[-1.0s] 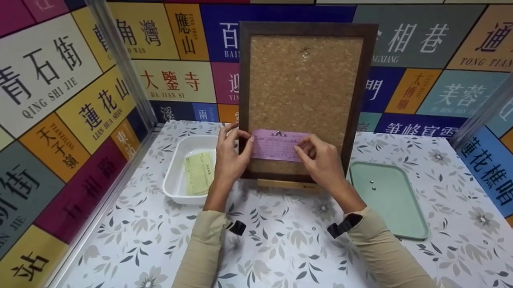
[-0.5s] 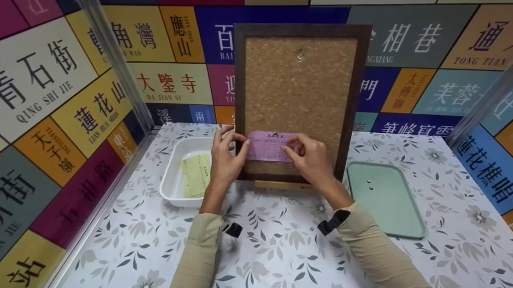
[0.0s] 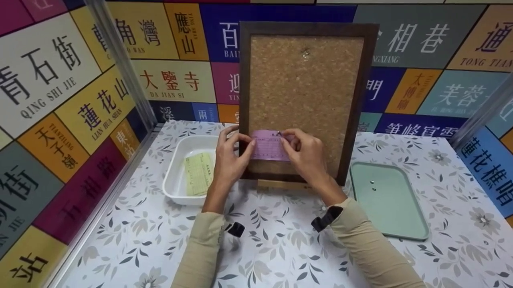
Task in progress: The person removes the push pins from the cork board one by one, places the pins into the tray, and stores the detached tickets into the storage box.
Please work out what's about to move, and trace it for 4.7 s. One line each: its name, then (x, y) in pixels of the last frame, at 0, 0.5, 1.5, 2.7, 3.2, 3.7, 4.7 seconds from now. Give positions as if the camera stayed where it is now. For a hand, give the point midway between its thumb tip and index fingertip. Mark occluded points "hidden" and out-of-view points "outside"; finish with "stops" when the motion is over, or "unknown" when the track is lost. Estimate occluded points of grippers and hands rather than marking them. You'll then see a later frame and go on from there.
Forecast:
pink paper ticket: (279, 146) (277, 147) (277, 146) (278, 147) (279, 148) (279, 147) (262, 149)
metal push pin: (278, 134) (278, 135) (275, 135) (279, 138) (288, 140) (300, 145) (346, 160)
left hand: (258, 139) (258, 139) (258, 139) (258, 139) (257, 139) (255, 138) (238, 139)
right hand: (287, 133) (284, 131) (284, 132) (285, 137) (294, 138) (306, 145) (353, 159)

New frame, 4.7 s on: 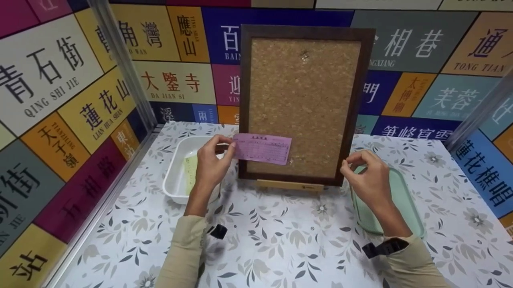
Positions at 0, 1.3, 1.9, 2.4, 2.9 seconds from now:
pink paper ticket: (262, 149) (226, 151) (204, 163) (196, 167) (198, 171)
metal push pin: (344, 161) (372, 170) (372, 177) (373, 181) (373, 189)
left hand: (239, 140) (203, 136) (194, 135) (189, 139) (196, 147)
right hand: (351, 159) (379, 168) (378, 172) (380, 176) (380, 185)

